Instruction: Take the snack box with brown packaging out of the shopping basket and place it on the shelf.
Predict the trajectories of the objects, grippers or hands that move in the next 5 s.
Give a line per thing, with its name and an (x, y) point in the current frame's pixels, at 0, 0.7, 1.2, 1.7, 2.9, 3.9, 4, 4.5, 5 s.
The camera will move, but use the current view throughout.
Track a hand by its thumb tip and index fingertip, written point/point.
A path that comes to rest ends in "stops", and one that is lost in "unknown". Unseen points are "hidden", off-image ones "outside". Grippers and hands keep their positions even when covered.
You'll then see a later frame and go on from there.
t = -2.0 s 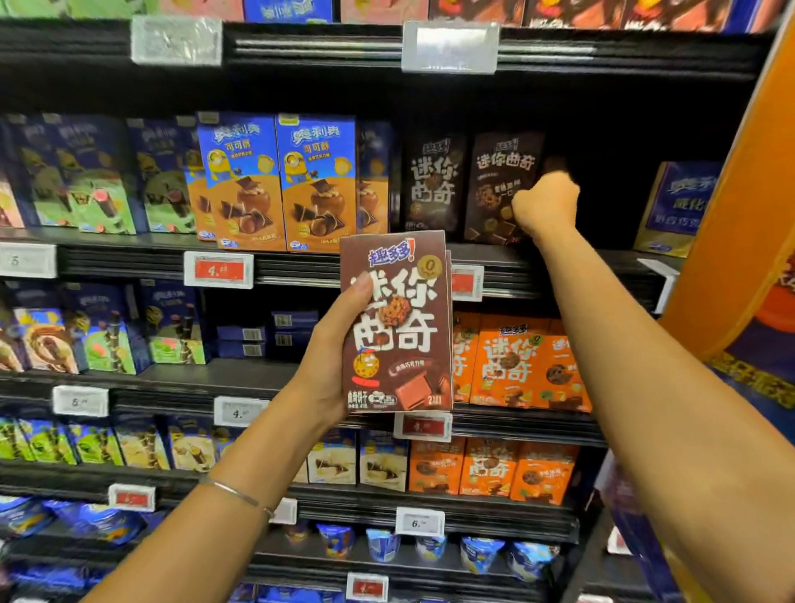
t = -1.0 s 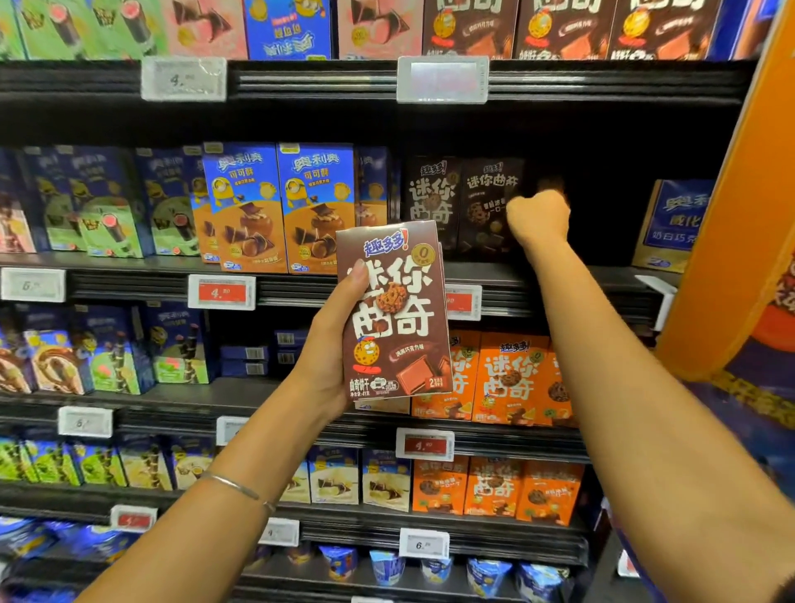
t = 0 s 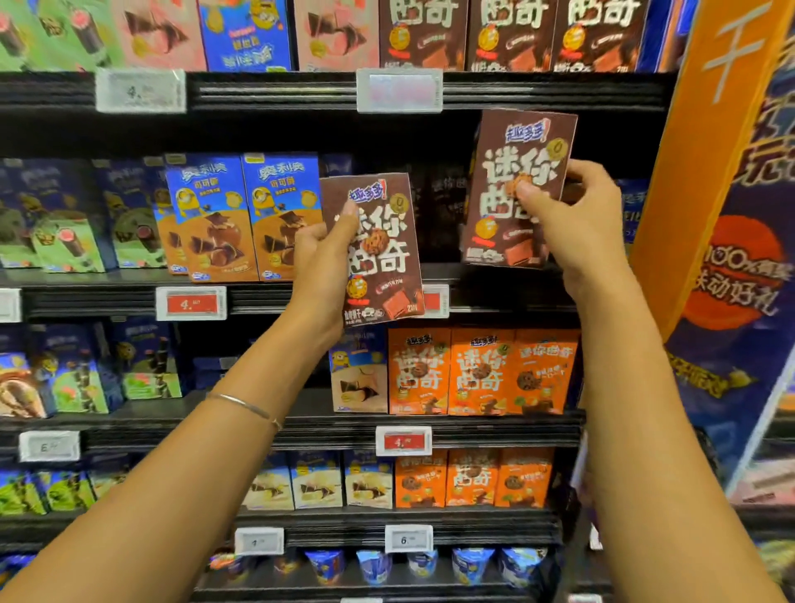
brown mini cookie box: (445, 214) (445, 214) (445, 214) (445, 214) (457, 199) (447, 210) stops
brown mini cookie box: (519, 189) (523, 209) (509, 208) (514, 196) (514, 196) (505, 205) (502, 206) (502, 206) (481, 234)
brown mini cookie box: (375, 247) (385, 223) (381, 219) (406, 205) (404, 212) (392, 213) (390, 214) (393, 213) (387, 235)
left hand: (355, 208)/(350, 227) (359, 178)/(354, 201) (353, 176)/(348, 198) (379, 161)/(374, 179) (426, 189)/(410, 172) (410, 198)/(403, 173) (409, 197)/(402, 172) (440, 191)/(420, 157) (357, 350)/(334, 302)
right hand: (518, 182)/(544, 169) (537, 220)/(567, 217) (519, 216)/(548, 197) (470, 174)/(479, 177) (428, 225)/(434, 228) (483, 216)/(538, 199) (483, 218)/(531, 201) (495, 206)/(515, 202) (458, 290)/(452, 269)

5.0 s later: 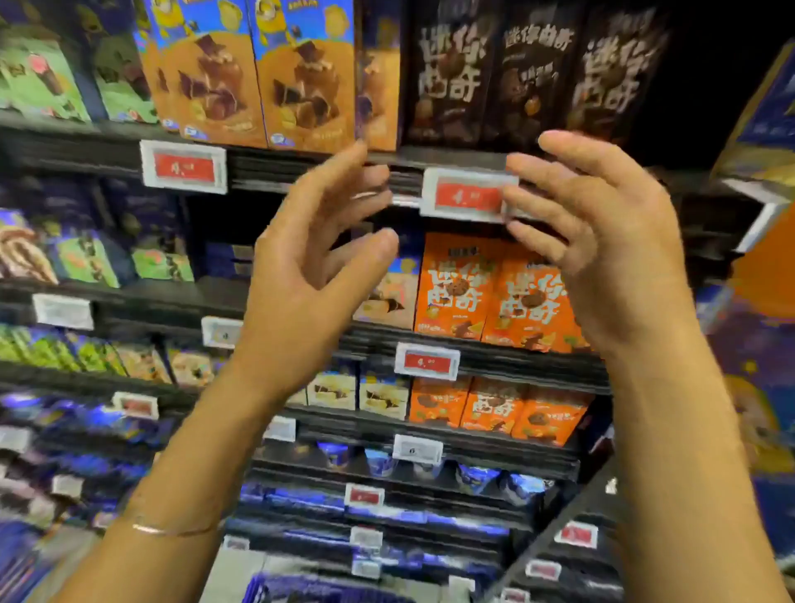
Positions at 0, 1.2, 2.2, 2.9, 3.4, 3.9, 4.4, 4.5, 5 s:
left hand: (386, 241)/(361, 172) outside outside outside outside outside outside outside outside
right hand: (549, 170)/(542, 140) outside outside outside outside outside outside stops

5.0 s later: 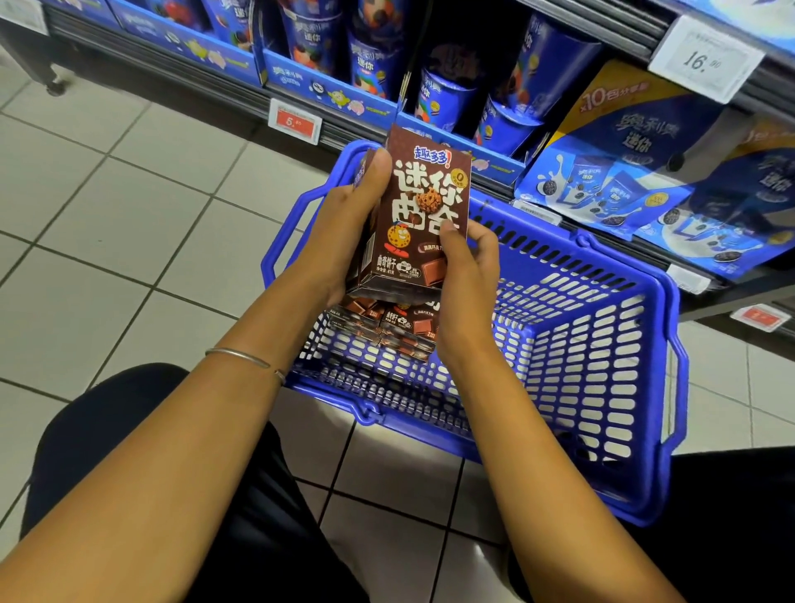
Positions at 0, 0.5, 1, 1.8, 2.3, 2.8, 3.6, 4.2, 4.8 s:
brown mini cookie box: (361, 242) (352, 209) (345, 193) (339, 207) (346, 196) (354, 204) (375, 266) stops
brown mini cookie box: (419, 214) (411, 202) (403, 192) (397, 192) (406, 198) (379, 222) (389, 244) (390, 242) (387, 252)
brown mini cookie box: (414, 321) (414, 321) (423, 301) (441, 305) (519, 197) (433, 174) (384, 138) (381, 131) (404, 161)
brown mini cookie box: (360, 311) (360, 311) (360, 311) (360, 311) (360, 311) (360, 311) (357, 294) (405, 293) (505, 109)
left hand: (386, 160)/(413, 190) (396, 179)/(387, 186) (387, 169)/(393, 179) (379, 162)/(390, 179) (394, 172)/(366, 165) (382, 156)/(385, 180) (327, 123)/(372, 155) (327, 120)/(378, 151) (358, 134)/(371, 173)
right hand: (442, 225)/(446, 224) (478, 227)/(442, 241) (420, 301)/(444, 305) (451, 316)/(466, 306) (528, 233)/(519, 219) (447, 210)/(443, 207) (367, 296)/(377, 298) (419, 276)/(424, 272) (550, 153)/(530, 137)

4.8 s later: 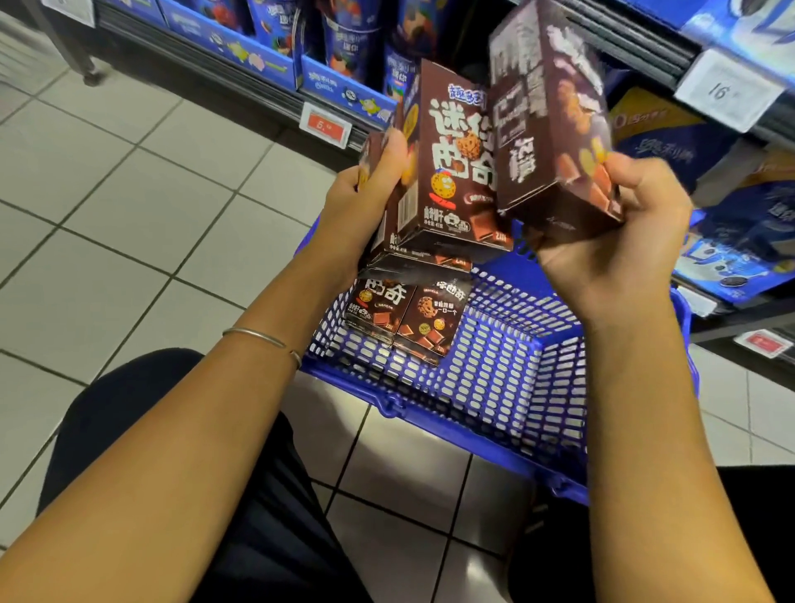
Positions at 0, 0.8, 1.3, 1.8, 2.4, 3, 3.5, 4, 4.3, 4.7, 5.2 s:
brown mini cookie box: (404, 265) (453, 290) hidden hidden hidden hidden hidden hidden hidden hidden hidden
brown mini cookie box: (416, 251) (459, 276) hidden hidden hidden hidden hidden hidden hidden hidden hidden
brown mini cookie box: (453, 162) (448, 182) hidden hidden hidden hidden hidden hidden hidden hidden hidden
brown mini cookie box: (555, 118) (564, 152) hidden hidden hidden hidden hidden hidden hidden hidden hidden
left hand: (403, 136)/(405, 176) (462, 148)/(452, 190) unknown
right hand: (589, 163)/(568, 149) (581, 175)/(543, 170) unknown

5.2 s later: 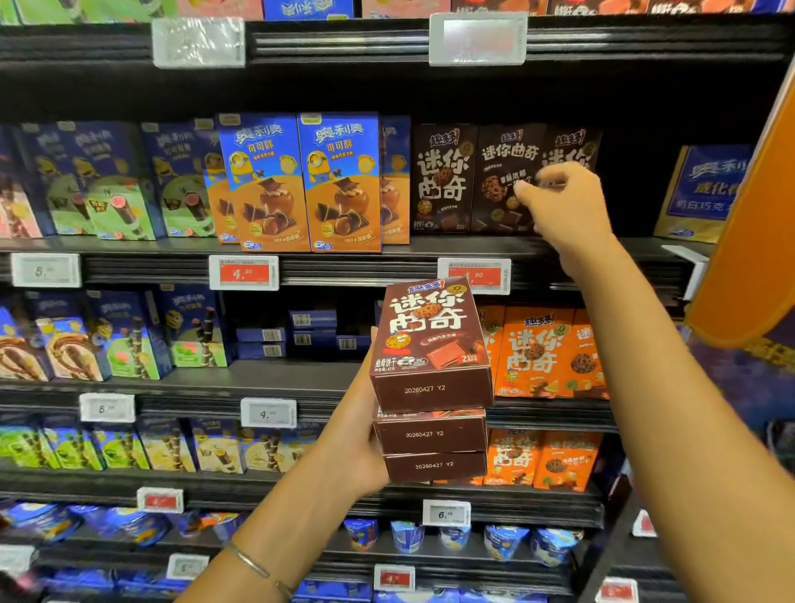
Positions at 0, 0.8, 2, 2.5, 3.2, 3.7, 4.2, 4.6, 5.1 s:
brown mini cookie box: (435, 465) (393, 468) (379, 238) (378, 224) (372, 223) (363, 229) (360, 236) (358, 283) (361, 286)
brown mini cookie box: (431, 433) (365, 406) (441, 251) (439, 247) (430, 251) (422, 256) (427, 265) (433, 258) (499, 172)
brown mini cookie box: (431, 338) (430, 358) (653, 159) (620, 168) (594, 170) (606, 144) stops
left hand: (388, 343)/(436, 375) (368, 339)/(402, 345) (417, 221)/(398, 227) (411, 214)/(399, 223) (406, 217)/(399, 227) (390, 228)/(390, 231) (395, 227)/(388, 231) (358, 236)/(362, 247) (335, 241)/(342, 251)
right hand: (520, 180)/(537, 173) (445, 322)/(440, 321) (630, 170)/(644, 152) (623, 184)/(635, 168) (609, 189)/(631, 183) (608, 165)/(628, 157) (448, 224)/(444, 251) (459, 224)/(457, 245) (522, 150)/(543, 145)

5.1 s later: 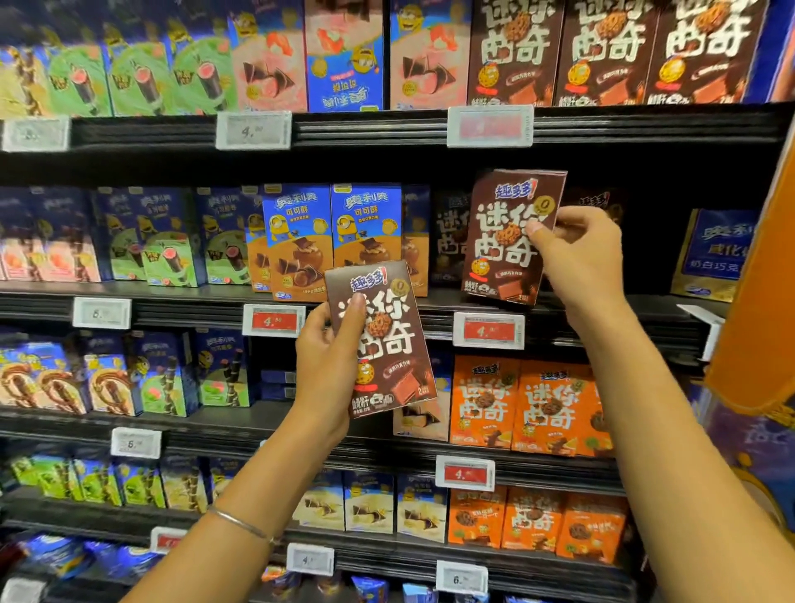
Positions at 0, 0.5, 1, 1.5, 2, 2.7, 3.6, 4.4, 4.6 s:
brown mini cookie box: (381, 338) (381, 343) (388, 336) (405, 308) (494, 247) (532, 242) (523, 241) (523, 250) (523, 250)
brown mini cookie box: (512, 236) (476, 243) (464, 241) (466, 240) (466, 245) (465, 250) stops
brown mini cookie box: (594, 203) (594, 203) (594, 203) (594, 203) (594, 203) (594, 203) (597, 230) (581, 248) (581, 248)
left hand: (359, 298)/(365, 305) (357, 302)/(362, 309) (368, 298)/(370, 306) (386, 265)/(389, 275) (483, 205)/(468, 216) (483, 253)/(482, 179) (522, 244)/(502, 157) (523, 228)/(486, 186) (429, 413)/(410, 374)
right hand: (533, 217)/(553, 213) (493, 231)/(515, 232) (484, 238)/(504, 238) (503, 223)/(497, 227) (513, 245)/(526, 229) (551, 242)/(573, 238) (563, 241)/(624, 238) (610, 224)/(619, 225) (541, 389)/(524, 369)

